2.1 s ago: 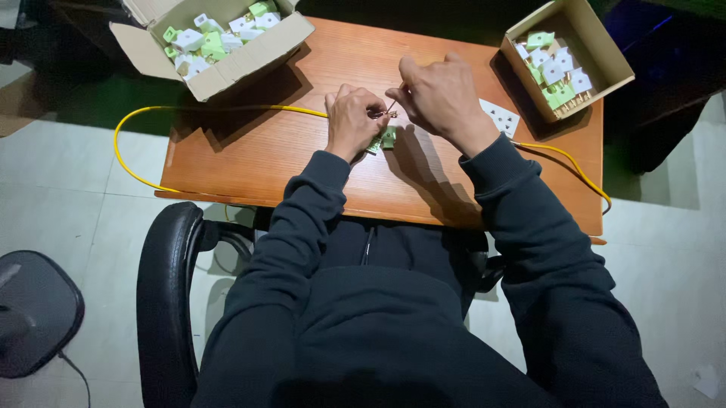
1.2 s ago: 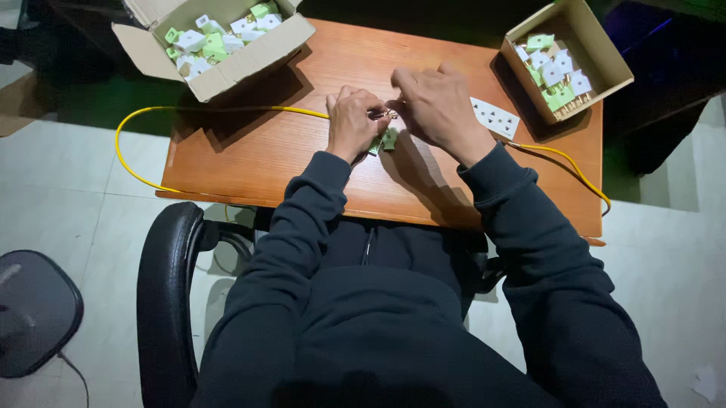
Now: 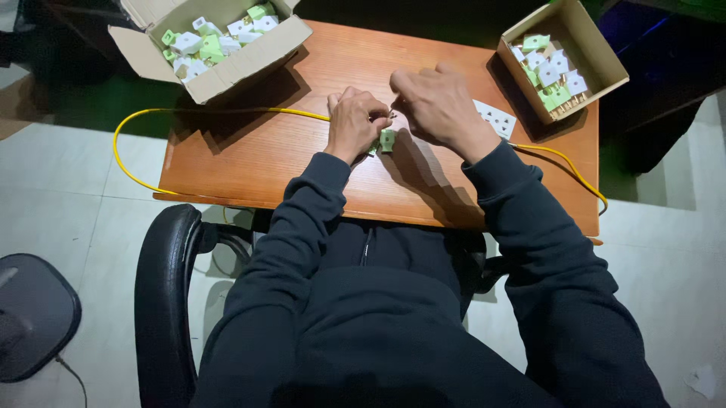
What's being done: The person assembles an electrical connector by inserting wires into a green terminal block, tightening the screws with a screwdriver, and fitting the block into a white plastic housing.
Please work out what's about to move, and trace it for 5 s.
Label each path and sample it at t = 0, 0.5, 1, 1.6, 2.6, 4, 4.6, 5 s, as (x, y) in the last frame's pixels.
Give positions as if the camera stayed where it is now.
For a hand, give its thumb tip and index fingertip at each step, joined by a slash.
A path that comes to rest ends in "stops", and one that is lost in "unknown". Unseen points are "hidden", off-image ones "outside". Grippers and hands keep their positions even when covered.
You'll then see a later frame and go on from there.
screwdriver with red and yellow handle: (398, 100) (400, 103) (401, 105) (402, 106) (418, 107) (412, 106) stops
yellow electrical cable: (278, 110) (279, 110) (281, 110) (279, 111) (275, 111) (265, 118) stops
green plug base half: (373, 148) (373, 148) (373, 148) (373, 148) (373, 148) (382, 132) (380, 142) (384, 142)
green plug cover half: (387, 141) (387, 141) (387, 141) (387, 141) (387, 141) (405, 137) (410, 139) hidden
left hand: (392, 120)/(388, 118) (392, 118)/(385, 119) (398, 118)/(384, 118) (396, 118)/(386, 118) (373, 130)/(381, 110) (368, 134)/(369, 130) (372, 136)/(372, 133) (376, 142)/(377, 136)
right hand: (397, 95)/(404, 93) (402, 100)/(407, 97) (398, 95)/(400, 96) (390, 95)/(413, 95) (420, 120)/(426, 112) (392, 144)/(389, 129) (389, 141)/(385, 133) (390, 131)/(390, 130)

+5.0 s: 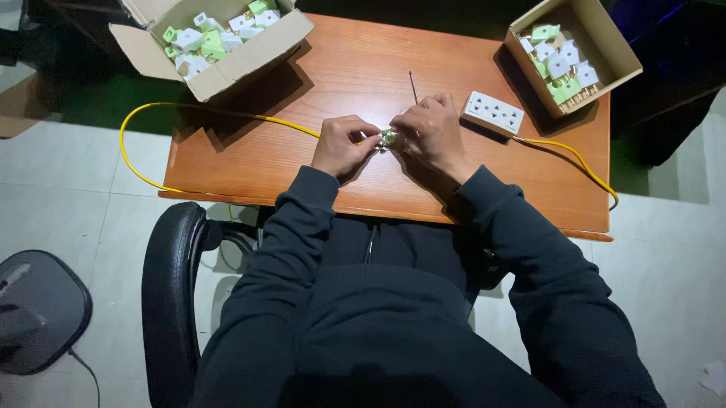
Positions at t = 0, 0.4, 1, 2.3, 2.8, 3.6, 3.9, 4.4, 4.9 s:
left hand: (379, 138)/(381, 131) (379, 137)/(381, 128) (384, 147)/(380, 140) (385, 150)/(383, 139) stops
right hand: (394, 126)/(394, 125) (395, 128)/(396, 127) (398, 131)/(397, 130) (399, 141)/(398, 146) (404, 142)/(403, 147) (419, 151)/(416, 138) (423, 163)/(424, 142) (407, 153)/(409, 133) (389, 150)/(387, 152)

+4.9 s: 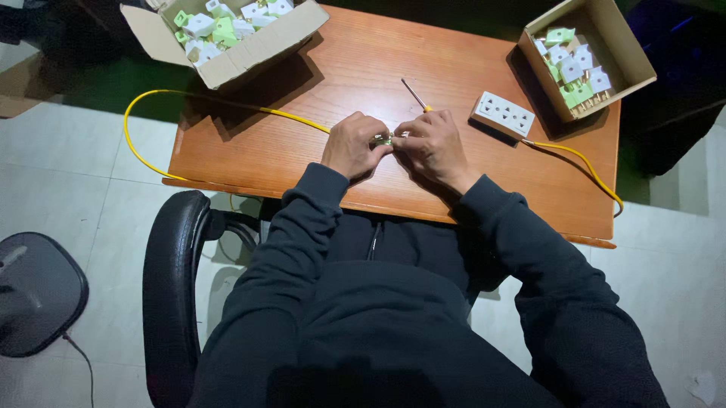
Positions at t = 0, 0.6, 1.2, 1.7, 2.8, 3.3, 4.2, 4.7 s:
right hand: (396, 147)/(394, 149) (399, 144)/(399, 148) (398, 144)/(397, 148) (400, 140)/(395, 147) (399, 138)/(395, 147) (399, 140)/(394, 139) (401, 140)/(404, 138) (404, 137)/(407, 136)

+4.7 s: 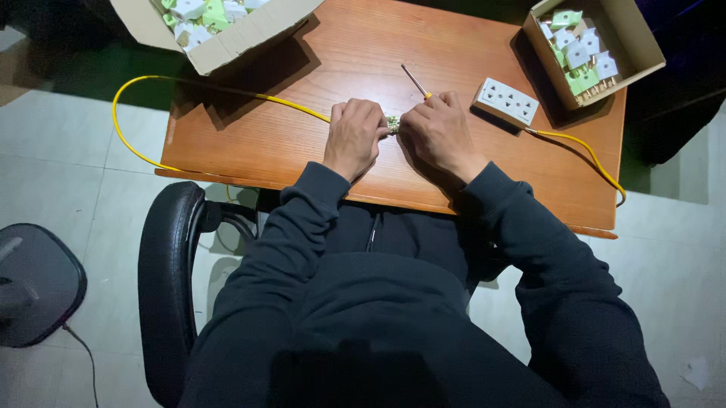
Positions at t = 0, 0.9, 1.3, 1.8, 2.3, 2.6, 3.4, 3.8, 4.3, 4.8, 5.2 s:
left hand: (389, 128)/(381, 130) (380, 125)/(386, 118) (369, 130)/(385, 104) (379, 123)/(386, 106) (386, 122)/(388, 124) (386, 120)/(386, 125) (390, 126)/(386, 127) (393, 127)/(388, 119) (387, 125)/(382, 117) (384, 120)/(383, 115) (382, 118)/(380, 113)
right hand: (404, 126)/(407, 125) (412, 131)/(410, 125) (406, 128)/(400, 122) (399, 125)/(392, 118) (396, 132)/(392, 128) (407, 126)/(405, 116) (404, 129)/(403, 125) (402, 129)/(397, 127) (435, 113)/(440, 104) (444, 94)/(440, 96) (448, 97)/(441, 97)

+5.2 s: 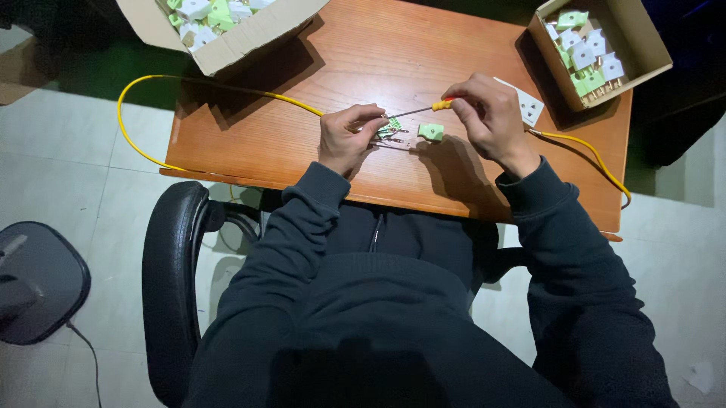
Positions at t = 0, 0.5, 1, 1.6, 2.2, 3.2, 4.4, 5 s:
screwdriver with red and yellow handle: (438, 105) (438, 106) (434, 102) (435, 105) (436, 106) (439, 105) (450, 93) (432, 107)
left hand: (385, 120)/(383, 114) (385, 121)/(381, 114) (381, 119)/(380, 109) (384, 121)/(381, 116) (385, 123)/(381, 118) (385, 121)/(383, 118) (392, 126)/(387, 121) (396, 134)/(392, 117)
right hand: (451, 99)/(445, 99) (452, 99)/(445, 100) (441, 108)/(435, 83) (443, 102)/(432, 86) (448, 95)/(434, 86) (448, 95)/(437, 87) (452, 94)/(452, 97) (414, 127)/(410, 129)

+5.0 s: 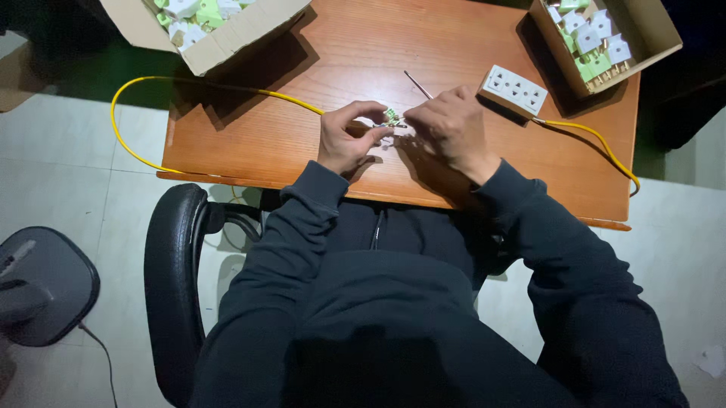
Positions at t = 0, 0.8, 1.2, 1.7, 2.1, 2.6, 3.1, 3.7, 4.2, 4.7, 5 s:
green plug base half: (390, 116) (379, 100) stops
small metal plug pin: (403, 126) (402, 129) (397, 124) (392, 117) (387, 111) (391, 121) (398, 120) (396, 123) (395, 124) stops
left hand: (393, 127)/(389, 110) (378, 116)/(380, 117) (379, 114)/(370, 112) (373, 113)/(375, 110) (373, 115)/(377, 115) (378, 119)/(390, 118) (386, 119)/(389, 118) (386, 122)/(389, 121) (387, 125)/(389, 124) (389, 126)/(390, 128) (391, 126)/(390, 122)
right hand: (412, 120)/(408, 121) (414, 130)/(413, 132) (394, 133)/(392, 131) (393, 135)/(390, 132) (391, 134)/(391, 130) (396, 124)/(393, 126) (413, 119)/(408, 118) (410, 116)/(412, 120) (412, 120)/(413, 122) (405, 118)/(395, 114) (400, 117)/(397, 125)

